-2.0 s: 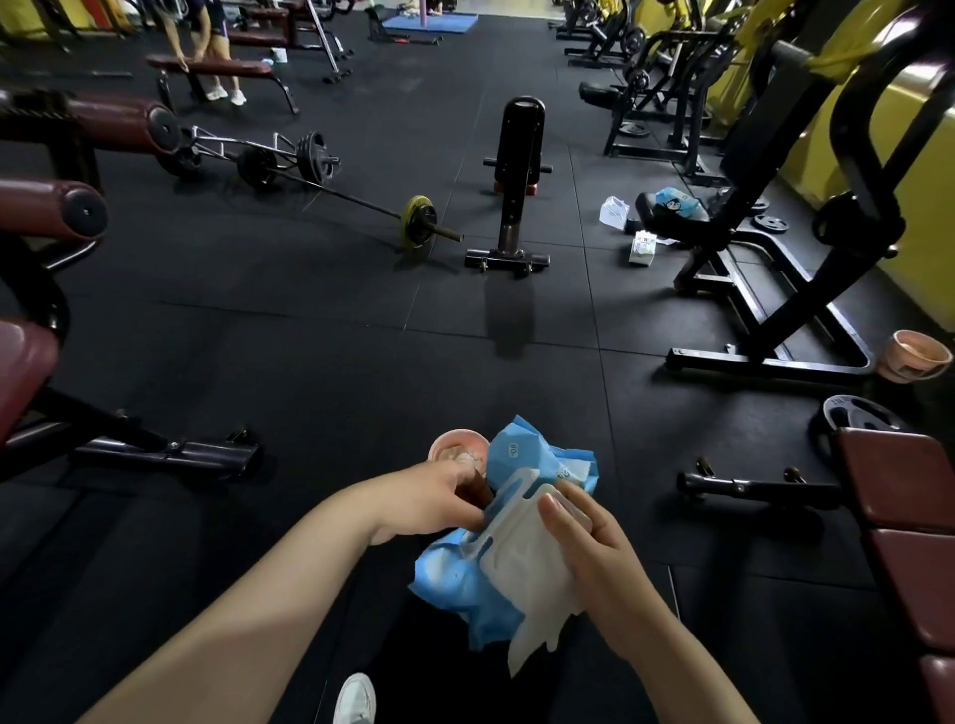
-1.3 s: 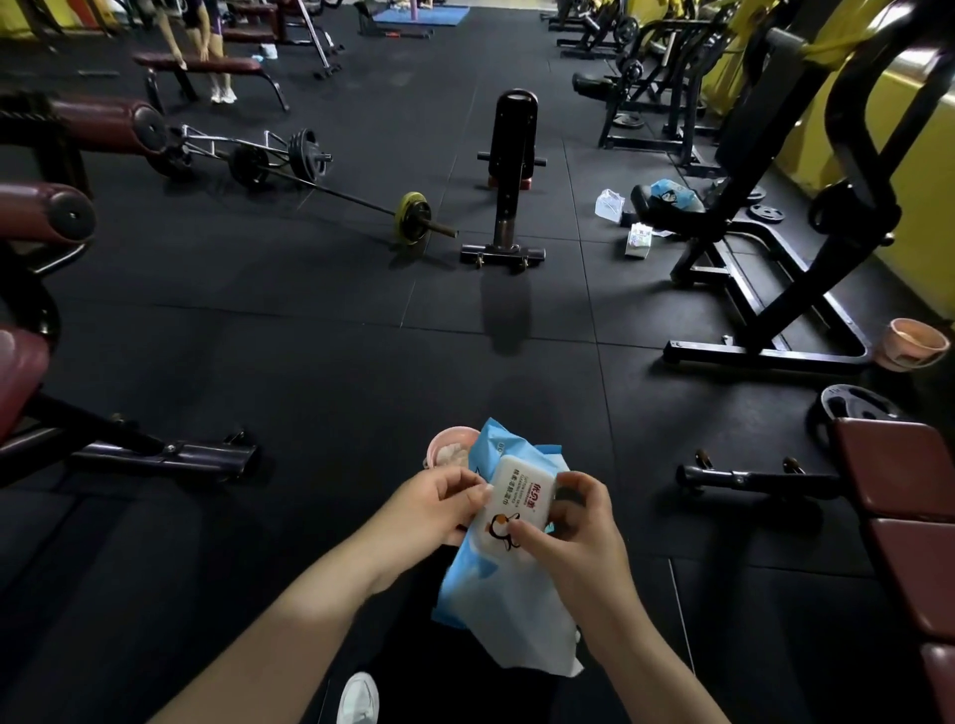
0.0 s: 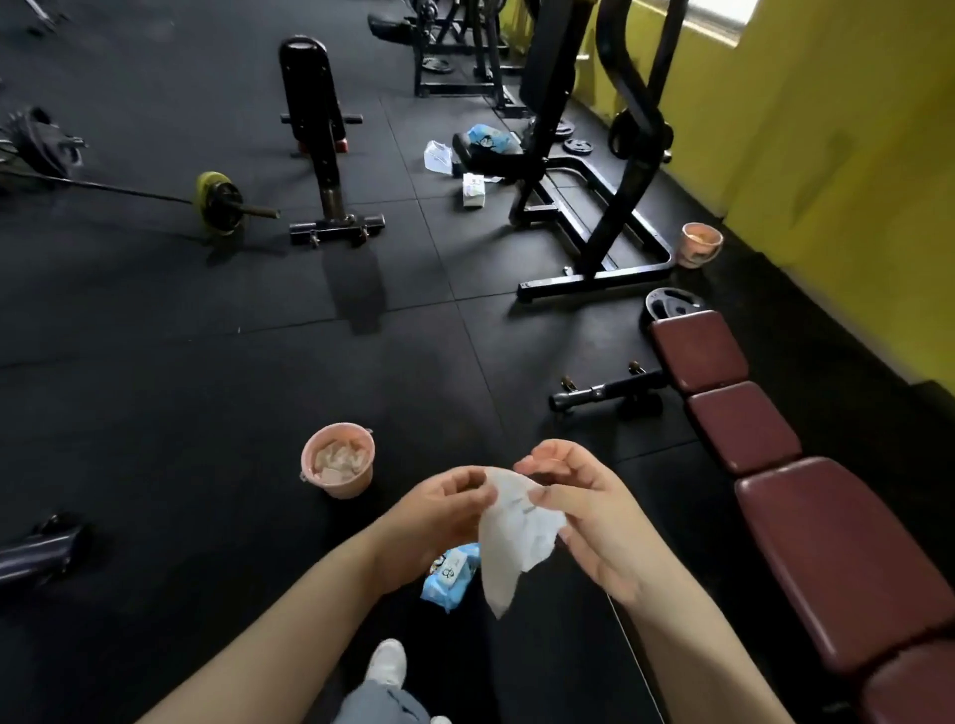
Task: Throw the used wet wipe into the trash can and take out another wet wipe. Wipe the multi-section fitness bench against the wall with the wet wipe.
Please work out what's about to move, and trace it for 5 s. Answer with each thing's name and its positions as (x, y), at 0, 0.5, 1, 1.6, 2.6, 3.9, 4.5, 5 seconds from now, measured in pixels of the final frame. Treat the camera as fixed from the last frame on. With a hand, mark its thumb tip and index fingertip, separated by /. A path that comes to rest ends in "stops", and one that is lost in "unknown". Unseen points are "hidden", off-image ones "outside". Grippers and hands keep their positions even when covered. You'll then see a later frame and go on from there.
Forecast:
white wet wipe: (513, 534) (527, 431) (627, 424) (774, 404) (782, 282) (720, 303) (696, 305) (670, 324)
left hand: (502, 492)/(509, 481) (533, 388)/(542, 372) (625, 365)/(622, 376) (745, 373)/(731, 343) (778, 276)/(775, 290) (666, 312)/(664, 307) (653, 311)/(657, 305) (665, 319)/(678, 313)
right hand: (534, 506)/(529, 464) (566, 428)/(555, 433) (697, 429)/(661, 432) (815, 412)/(819, 403) (782, 290)/(768, 293) (728, 310)/(725, 305) (702, 312)/(697, 305) (682, 332)/(674, 330)

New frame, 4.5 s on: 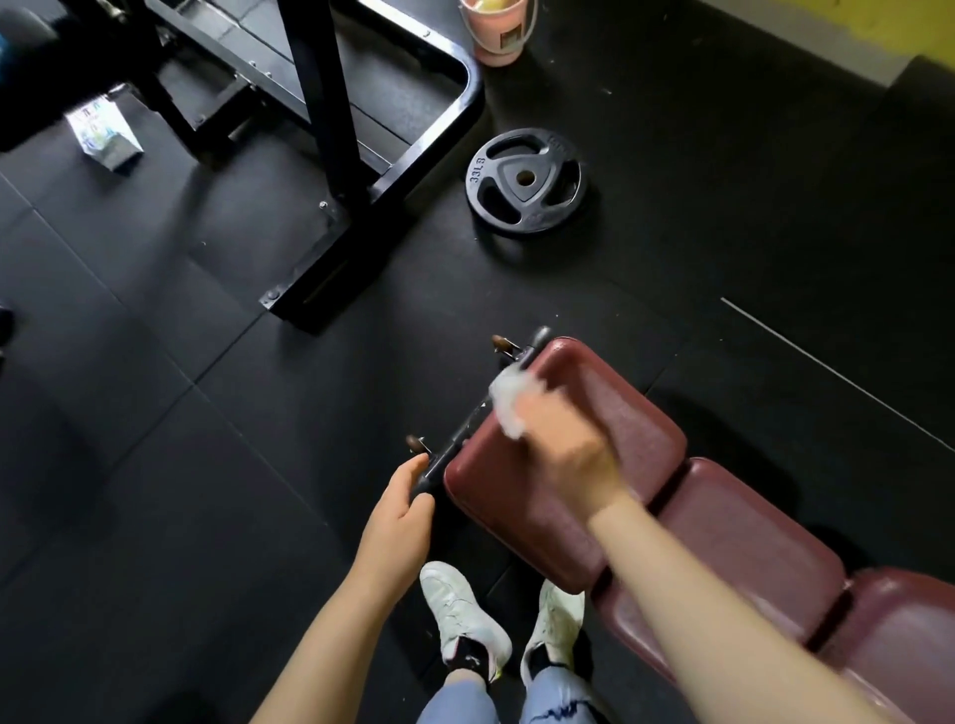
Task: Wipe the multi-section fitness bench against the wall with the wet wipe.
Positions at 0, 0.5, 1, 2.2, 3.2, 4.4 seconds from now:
white wet wipe: (515, 399) (483, 476) (507, 512) (564, 541) (663, 431) (591, 567)
left hand: (423, 498)/(430, 449) (459, 504)/(482, 460) (475, 510)/(488, 458) (502, 517)/(480, 440) (470, 531)/(473, 455) (461, 507)/(474, 450)
right hand: (537, 416)/(517, 394) (516, 493)/(498, 476) (541, 532)/(526, 504) (584, 575)/(566, 552) (678, 465)/(662, 449) (606, 592)/(596, 579)

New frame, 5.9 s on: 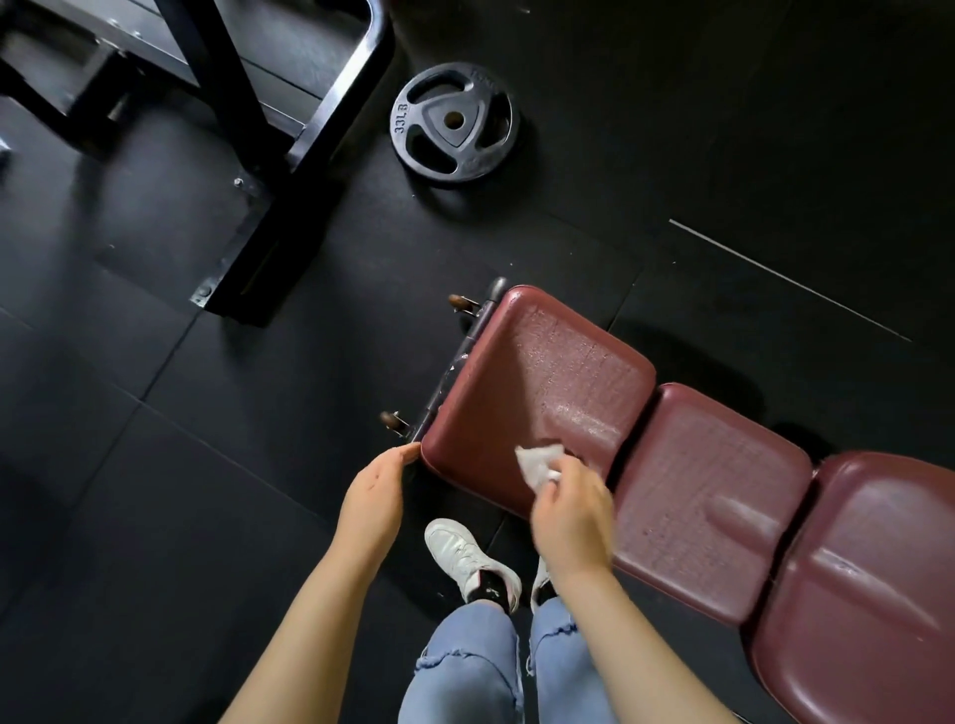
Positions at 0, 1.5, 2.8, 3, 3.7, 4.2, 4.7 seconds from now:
white wet wipe: (539, 466) (554, 391) (607, 400) (504, 323) (541, 293) (617, 356) (719, 400)
left hand: (395, 454)/(429, 439) (441, 447)/(454, 394) (452, 466)/(448, 392) (451, 467)/(446, 395) (451, 465)/(441, 397) (451, 465)/(444, 393) (501, 472)/(527, 412)
right hand: (553, 484)/(547, 475) (577, 406)/(567, 398) (631, 420)/(627, 402) (526, 328)/(525, 319) (557, 289)/(557, 281) (647, 361)/(643, 351) (745, 406)/(740, 397)

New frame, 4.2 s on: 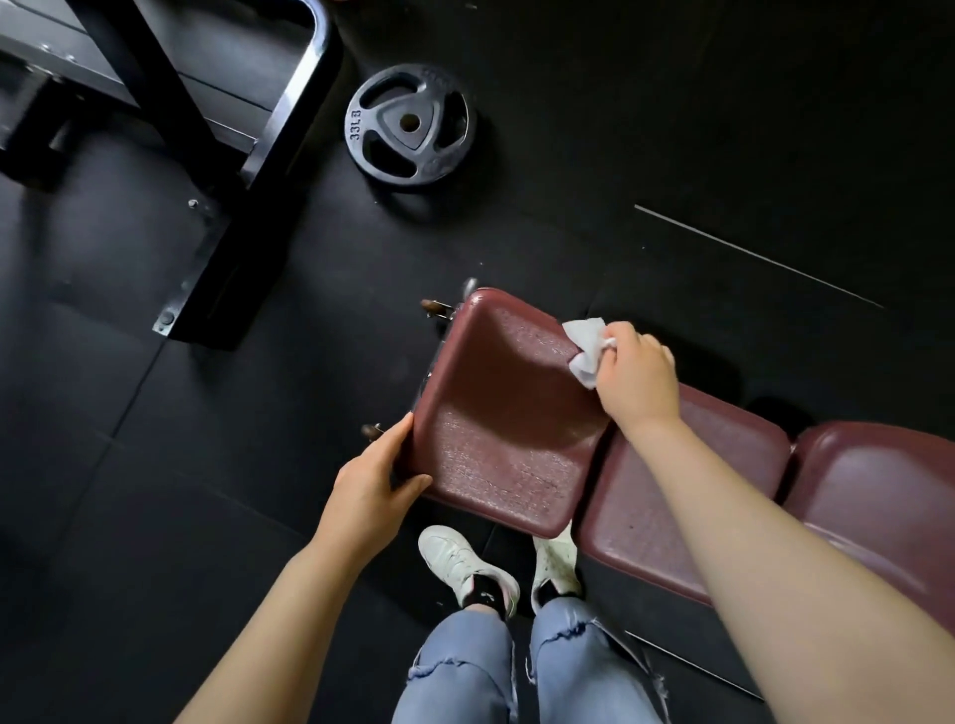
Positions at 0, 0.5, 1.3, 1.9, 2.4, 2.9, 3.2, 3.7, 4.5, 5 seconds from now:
white wet wipe: (586, 349) (691, 385) (647, 381) (683, 380) (694, 396) (677, 468) (693, 481) (723, 419) (716, 567) (762, 455)
left hand: (426, 478)/(411, 405) (477, 480)/(498, 416) (566, 517)/(596, 462) (595, 520)/(610, 466) (606, 522)/(616, 463) (607, 523)/(617, 463) (612, 533)/(617, 463) (611, 529)/(617, 461) (612, 538)/(618, 467) (609, 530)/(619, 466)
right hand: (617, 353)/(612, 343) (716, 389)/(711, 380) (679, 388)/(676, 381) (711, 391)/(708, 383) (726, 409)/(724, 404) (704, 486)/(706, 476) (717, 521)/(713, 497) (747, 449)/(742, 423) (729, 589)/(718, 573) (776, 473)/(770, 465)

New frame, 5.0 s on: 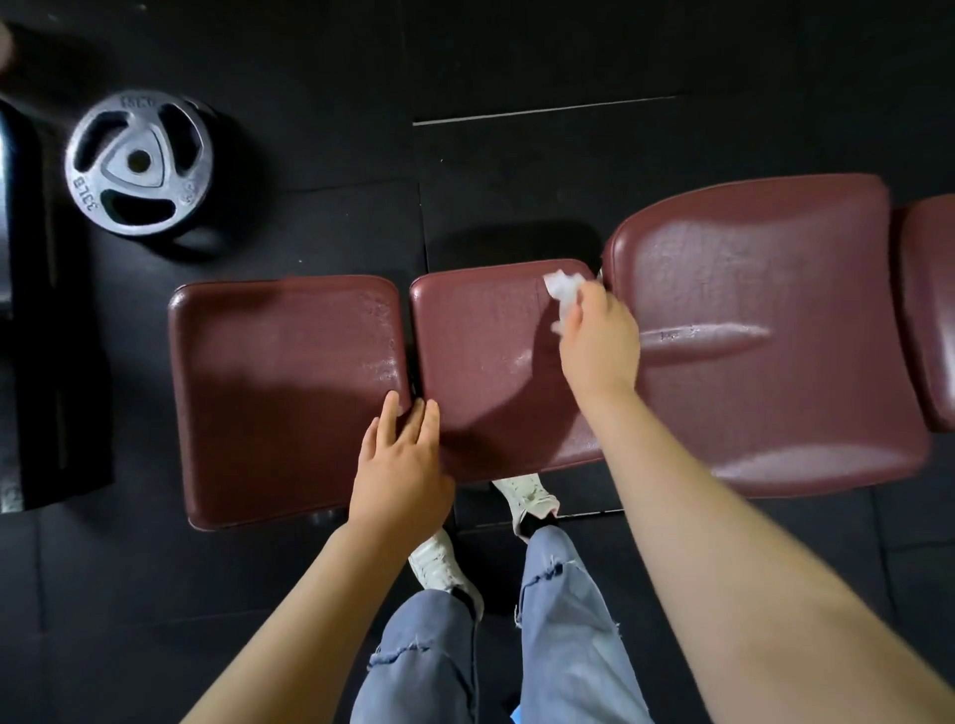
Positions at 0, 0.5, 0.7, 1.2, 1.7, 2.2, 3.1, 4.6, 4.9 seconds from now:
white wet wipe: (563, 296) (577, 302) (577, 297) (602, 432) (543, 469) (475, 447) (459, 412) (489, 302) (438, 291)
left hand: (446, 452)/(428, 386) (447, 455)/(428, 387) (449, 453)/(428, 386) (429, 459)/(424, 397) (417, 474)/(423, 406) (415, 472)/(420, 404) (411, 487)/(416, 412) (421, 481)/(429, 404) (421, 478)/(430, 400)
right hand: (579, 305)/(578, 300) (589, 309)/(593, 309) (594, 299)/(596, 298) (618, 438)/(615, 435) (569, 472)/(565, 474) (505, 458)/(492, 457) (479, 427)/(476, 419) (503, 314)/(510, 313) (451, 312)/(448, 308)

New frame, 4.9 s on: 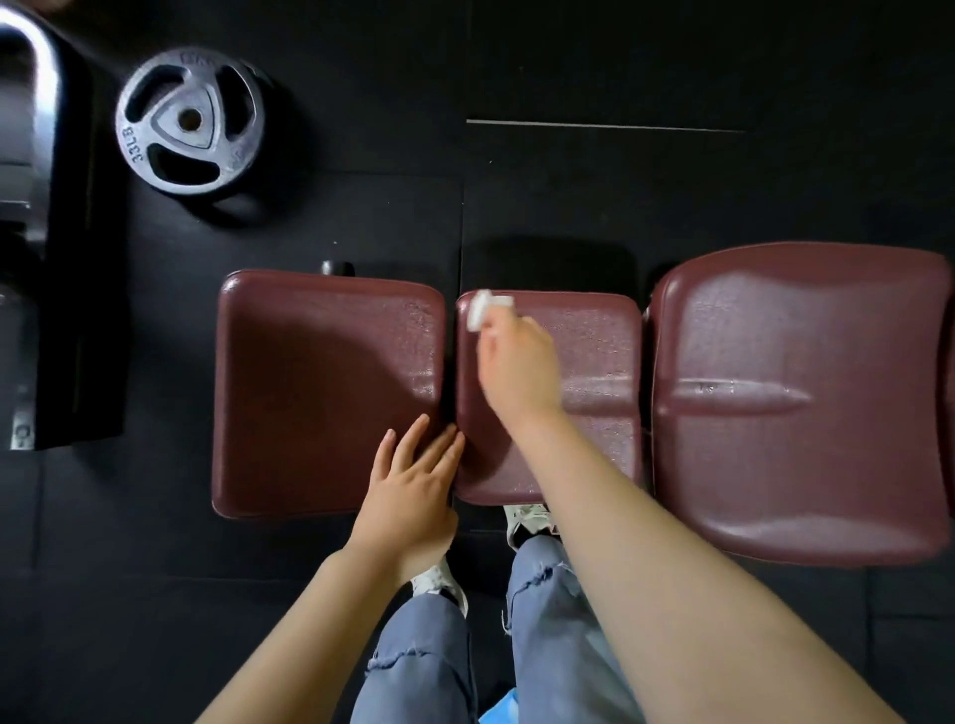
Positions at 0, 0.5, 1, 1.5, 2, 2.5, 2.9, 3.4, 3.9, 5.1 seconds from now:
white wet wipe: (486, 309) (505, 272) (628, 294) (735, 325) outside hidden outside outside (675, 280) (664, 295)
left hand: (445, 495)/(463, 417) (443, 512)/(459, 439) (453, 488)/(460, 416) (511, 457)/(498, 361) outside/(841, 532) outside outside (743, 417)/(713, 351) (691, 399)/(673, 337) (681, 403)/(681, 351)
right hand: (496, 332)/(493, 327) (520, 279)/(518, 287) (646, 288)/(652, 298) (765, 305)/(749, 312) outside unknown

